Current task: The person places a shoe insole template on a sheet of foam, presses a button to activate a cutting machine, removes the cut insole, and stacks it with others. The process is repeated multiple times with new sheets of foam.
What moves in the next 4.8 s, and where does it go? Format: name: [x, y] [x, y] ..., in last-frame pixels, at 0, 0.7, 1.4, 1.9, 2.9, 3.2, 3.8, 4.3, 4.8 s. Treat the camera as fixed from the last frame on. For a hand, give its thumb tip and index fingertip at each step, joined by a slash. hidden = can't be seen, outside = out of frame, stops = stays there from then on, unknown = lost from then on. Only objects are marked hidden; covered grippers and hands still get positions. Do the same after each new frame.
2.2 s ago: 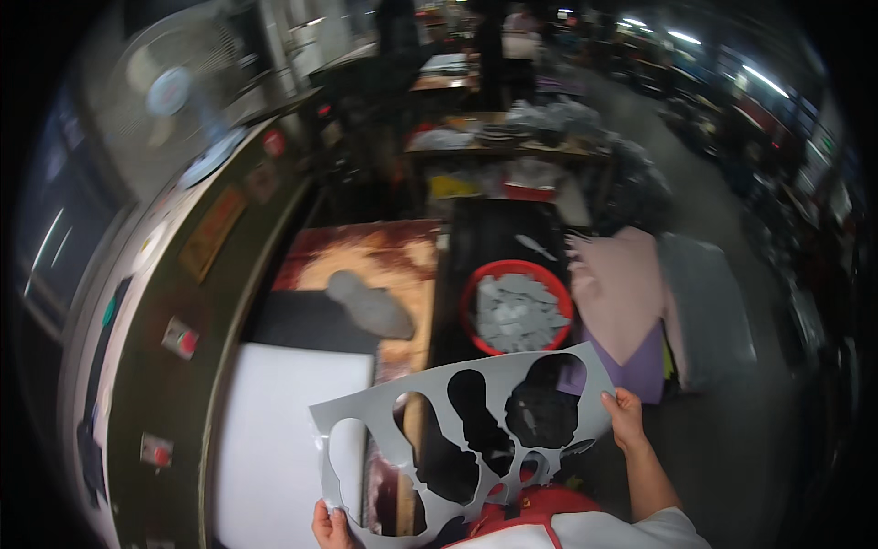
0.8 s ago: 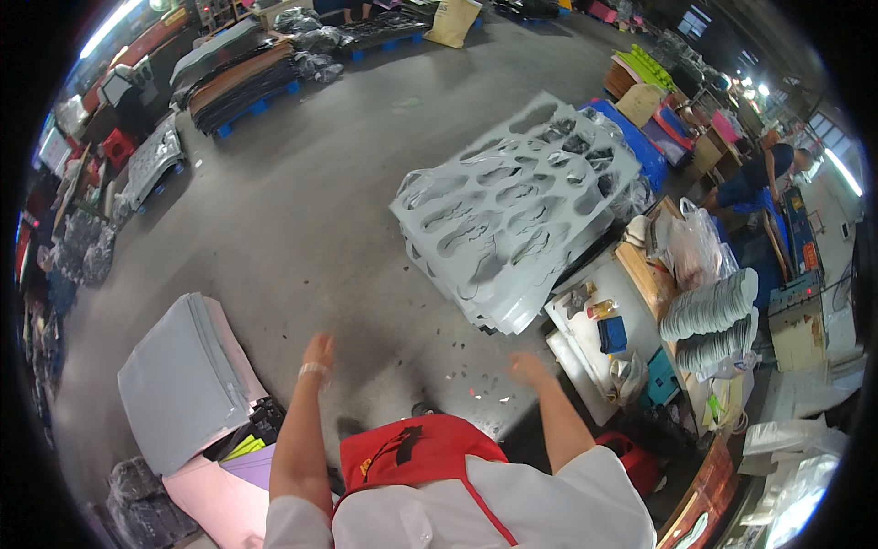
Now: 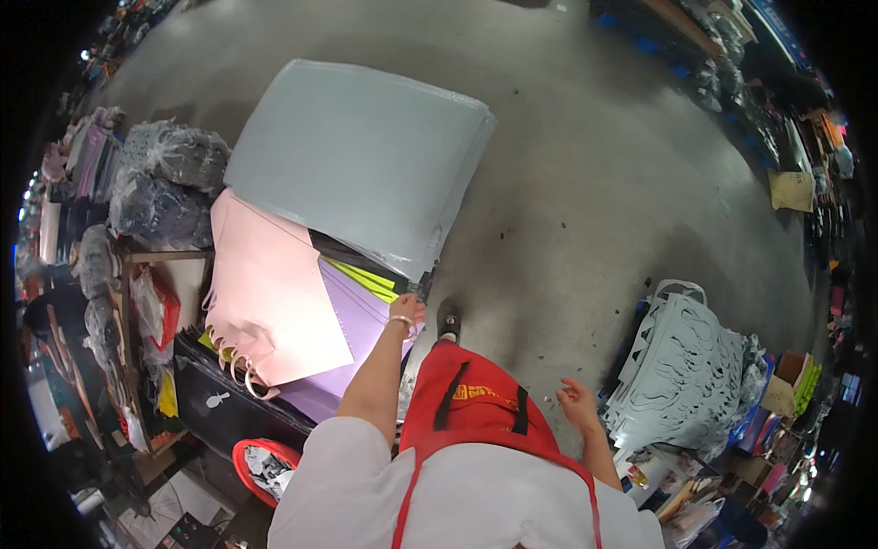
grey foam sheet: [354, 158] [362, 156] [339, 140] [363, 194] [478, 388] [525, 428] [654, 443] [607, 503] [541, 531]
left hand: [413, 295]/[416, 295] [389, 256]/[398, 263] [335, 212]/[344, 222] [400, 282]/[415, 289] [518, 452]/[531, 464] [561, 477]/[558, 475] [612, 520]/[605, 506] outside outside
right hand: [556, 392]/[560, 381] [523, 415]/[526, 409] [555, 378]/[556, 374] [611, 362]/[608, 362] [553, 394]/[533, 401] [585, 409]/[575, 401] [648, 447]/[645, 452] outside outside

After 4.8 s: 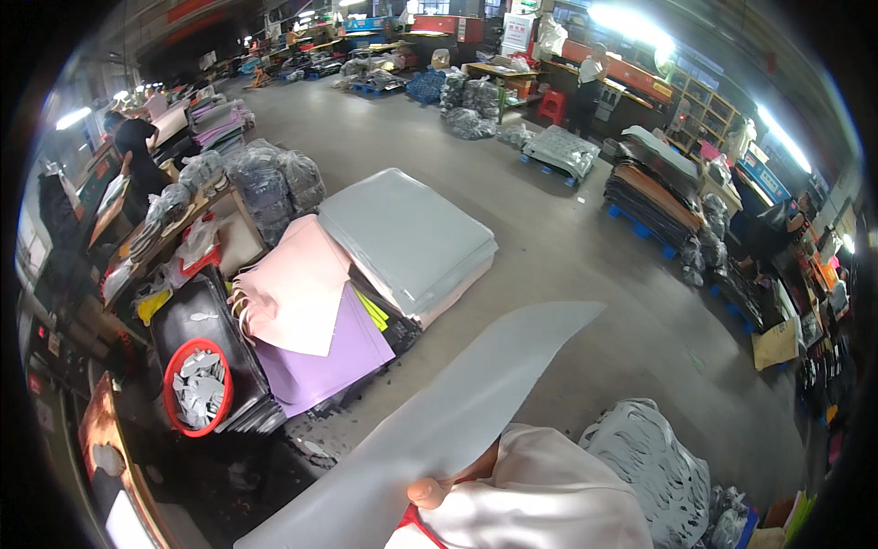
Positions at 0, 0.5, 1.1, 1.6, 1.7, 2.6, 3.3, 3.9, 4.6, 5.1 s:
grey foam sheet: [425, 432] [345, 389] [298, 399] [236, 425] [209, 451] outside outside outside outside outside
insole-shaped cutting die template: hidden hidden hidden [111, 464] [111, 464] [111, 464] [116, 449] [130, 543] hidden outside
left hand: [299, 497]/[300, 491] [252, 478]/[252, 476] [250, 471]/[250, 471] [293, 533]/[294, 530] [272, 547]/[275, 543] unknown
right hand: [378, 459]/[379, 467] [292, 344]/[292, 365] [255, 301]/[262, 329] [169, 353]/[178, 366] [114, 389]/[125, 393] [121, 502]/[116, 494] [141, 455]/[120, 439] [139, 541]/[125, 527] unknown

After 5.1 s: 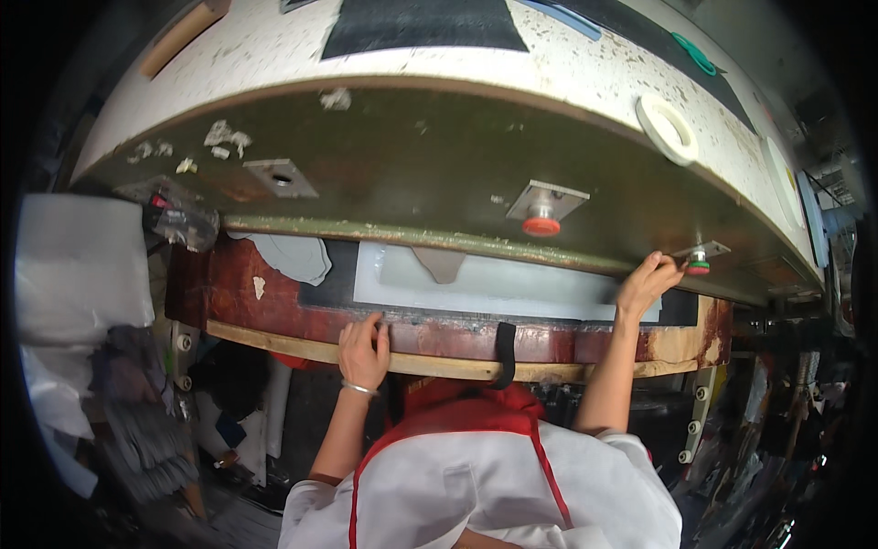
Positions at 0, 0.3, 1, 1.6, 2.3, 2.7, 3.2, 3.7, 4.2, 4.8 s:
insole-shaped cutting die template: [439, 262] [439, 262] [439, 262] [471, 330] [491, 265] [486, 271] [480, 279] [473, 287] [530, 358] [570, 291]
wooden sliding press table with cutting board: [460, 313] [460, 309] [451, 338] [419, 370] [490, 324] [528, 283] [589, 287] [514, 342] [514, 342] [506, 321]
left hand: [384, 331]/[376, 315] [377, 311]/[375, 305] [376, 374]/[377, 368] [381, 395]/[378, 373] [377, 306]/[373, 286] [383, 279]/[383, 274] [371, 269]/[369, 271] [376, 342]/[371, 317] [380, 386]/[381, 361] [374, 309]/[368, 283]
right hand: [670, 256]/[682, 257] [678, 271]/[663, 263] [531, 356]/[537, 349] [466, 419]/[494, 358] [696, 258]/[728, 269] [663, 225]/[714, 247] [538, 315]/[544, 312] [447, 337]/[481, 282] [513, 398]/[557, 355] [663, 255]/[709, 258]

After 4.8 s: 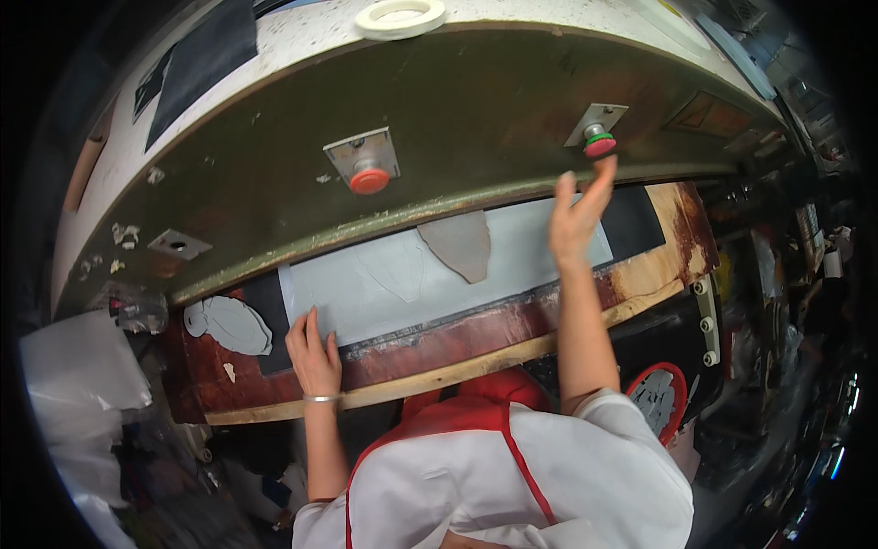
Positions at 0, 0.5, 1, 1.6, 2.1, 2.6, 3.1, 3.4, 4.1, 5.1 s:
grey foam sheet: [446, 272] [446, 272] [446, 272] [446, 272] [446, 272] [446, 272] [446, 272] [446, 272] [449, 313] [466, 256]
insole-shaped cutting die template: [457, 243] [457, 243] [457, 243] [458, 309] [527, 279] [519, 214] [519, 214] [519, 214] [517, 309] [551, 230]
wooden sliding press table with cutting board: [446, 305] [446, 270] [442, 284] [455, 342] [455, 342] [468, 282] [501, 247] [505, 252] [478, 336] [469, 295]
left hand: [329, 336]/[314, 313] [335, 310]/[333, 302] [346, 340]/[347, 339] [347, 397]/[336, 372] [343, 393]/[333, 368] [343, 334]/[334, 314] [338, 303]/[339, 294] [342, 314]/[342, 312] [408, 396]/[402, 363] [385, 346]/[380, 314]
right hand: [555, 175]/[609, 158] [563, 164]/[621, 151] [518, 308]/[516, 303] [465, 367]/[489, 318] [527, 336]/[560, 283] [566, 134]/[631, 124] [515, 233]/[559, 198] [496, 295]/[501, 291] [514, 370]/[541, 313] [546, 248]/[591, 218]

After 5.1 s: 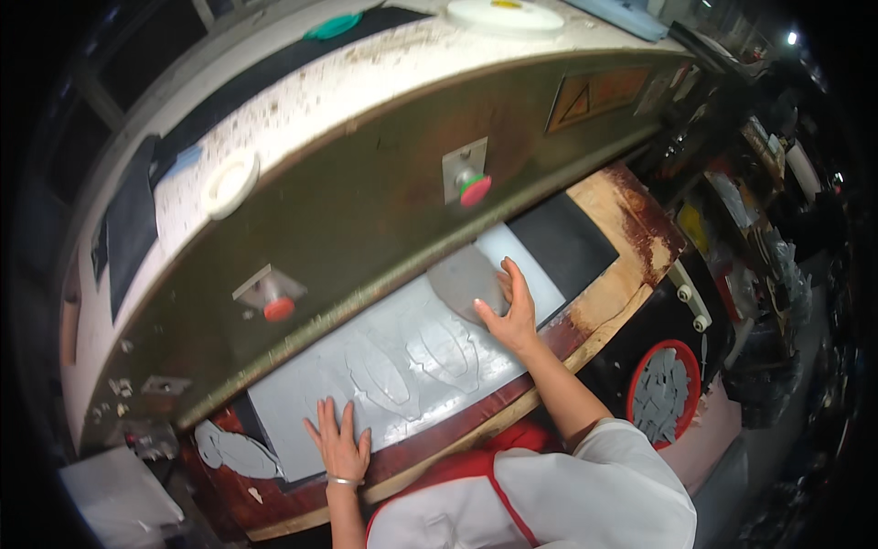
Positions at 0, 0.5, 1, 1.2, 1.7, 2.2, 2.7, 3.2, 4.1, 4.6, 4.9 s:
grey foam sheet: [391, 364] [391, 364] [391, 364] [391, 364] [432, 394] [409, 375] [425, 369] [425, 375] [432, 386] [445, 382] [432, 394]
insole-shaped cutting die template: [469, 283] [460, 272] [452, 263] [448, 259] [492, 296] [557, 272] [608, 289] stops
wooden sliding press table with cutting board: [425, 364] [414, 338] [458, 274] [470, 278] [443, 363] stops
bunch of cut grey insoles: hidden hidden hidden hidden hidden hidden hidden [527, 338] [484, 399] [339, 234] [410, 400]
left hand: [362, 431]/[348, 404] [350, 393]/[346, 384] [327, 378]/[320, 372] [346, 405]/[341, 402] [441, 469]/[434, 446] [455, 471]/[460, 442] [499, 413]/[503, 378] [533, 377]/[546, 344] [486, 438]/[513, 409] [280, 223]/[292, 195] [401, 395]/[439, 377]
right hand: [474, 300]/[509, 253] [441, 204]/[504, 160] [415, 348]/[427, 335] [429, 375]/[445, 360] [503, 357]/[520, 302] [583, 313]/[581, 259] [563, 375]/[568, 336] [558, 386]/[552, 338] [539, 439]/[528, 421] [543, 415]/[523, 409] [509, 449]/[496, 430]

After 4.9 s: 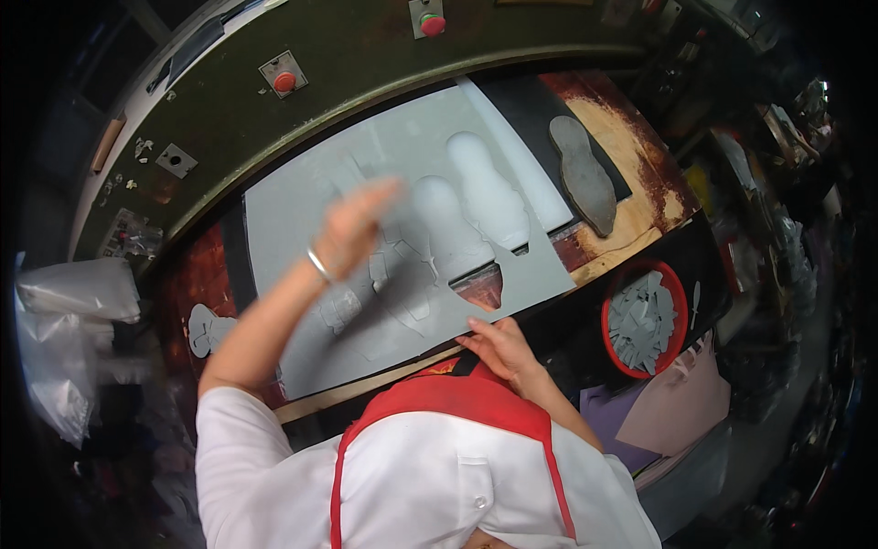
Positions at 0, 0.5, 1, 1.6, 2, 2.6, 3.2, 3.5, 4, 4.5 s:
grey foam sheet: [398, 240] [390, 239] [390, 248] [395, 233] [381, 244] [405, 222] [452, 182] [412, 214] [384, 221] [406, 232]
bunch of cut grey insoles: [368, 213] [385, 241] [285, 211] [286, 235] [170, 177] [152, 208] [139, 235] [134, 247] [118, 297] [221, 333]
left hand: [362, 215]/[393, 184] [382, 255]/[387, 236] [290, 247]/[308, 225] [266, 234]/[268, 222] [170, 219]/[169, 201] [300, 351]/[302, 326] [261, 227]/[273, 211] [114, 236]/[131, 215] [111, 307]/[109, 297] [257, 358]/[247, 335]
right hand: [472, 318]/[464, 305] [453, 315]/[436, 304] [416, 353]/[413, 340] [380, 317]/[364, 314] [399, 350]/[392, 331] [325, 352]/[315, 346] [315, 302]/[304, 309] [352, 342]/[356, 360] [465, 319]/[444, 315] [474, 333]/[479, 335]

